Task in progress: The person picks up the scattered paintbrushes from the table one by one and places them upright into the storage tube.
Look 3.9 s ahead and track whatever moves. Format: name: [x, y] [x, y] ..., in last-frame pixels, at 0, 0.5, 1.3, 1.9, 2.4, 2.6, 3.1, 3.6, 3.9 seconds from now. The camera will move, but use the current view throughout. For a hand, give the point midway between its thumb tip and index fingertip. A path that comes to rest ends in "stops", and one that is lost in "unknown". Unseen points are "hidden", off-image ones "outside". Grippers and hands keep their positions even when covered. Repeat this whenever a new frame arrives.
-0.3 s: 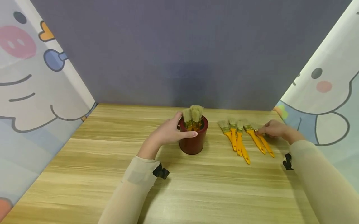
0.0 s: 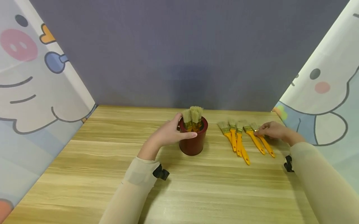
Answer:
narrow yellow-handled paintbrush: [264, 142] [266, 142] [266, 128] [241, 107] [221, 95] [214, 100] [194, 110] [165, 119] [165, 119]
right hand: [260, 135] [262, 135] [264, 127] [242, 106] [221, 97] [214, 102] [204, 110] [199, 111] [204, 105]

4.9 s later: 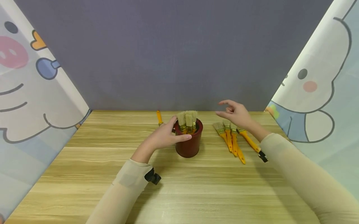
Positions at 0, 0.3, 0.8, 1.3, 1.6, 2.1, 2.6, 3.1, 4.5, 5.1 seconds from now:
wide yellow-handled paintbrush: [246, 136] [246, 136] [246, 136] [247, 137] [247, 137] [248, 136] [247, 125] [240, 109] [199, 111] [193, 123]
right hand: [218, 109] [232, 114] [244, 126] [243, 133] [246, 134] [248, 133] [248, 122] [241, 104] [199, 108] [196, 120]

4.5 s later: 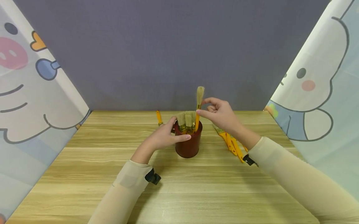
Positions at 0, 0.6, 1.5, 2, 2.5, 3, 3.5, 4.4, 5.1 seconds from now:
wide yellow-handled paintbrush: [199, 111] [192, 123] [193, 125] stops
narrow yellow-handled paintbrush: [239, 136] [239, 136] [239, 136] [239, 136] [239, 136] [239, 136] [245, 137] [249, 139] [249, 137]
right hand: [198, 108] [195, 119] [214, 109] [224, 110] [241, 113] [243, 127] [241, 131] [243, 134] [245, 133]

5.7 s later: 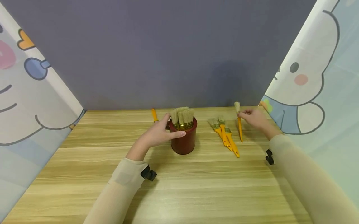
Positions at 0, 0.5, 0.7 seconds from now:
narrow yellow-handled paintbrush: [239, 121] [228, 106] [223, 101]
right hand: [240, 116] [229, 101] [224, 97]

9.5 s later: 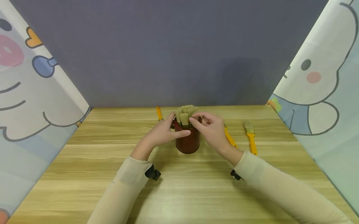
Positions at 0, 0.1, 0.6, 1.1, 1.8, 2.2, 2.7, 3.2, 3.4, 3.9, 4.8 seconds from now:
wide yellow-handled paintbrush: [251, 138] [251, 138] [251, 138] [251, 138] [251, 136] [253, 136] [251, 138] [255, 137] [255, 136] [238, 103] [193, 109]
right hand: [190, 119] [191, 118] [205, 105] [247, 107] [253, 129] [253, 132] [254, 134] [254, 136] [256, 135] [247, 106] [203, 115]

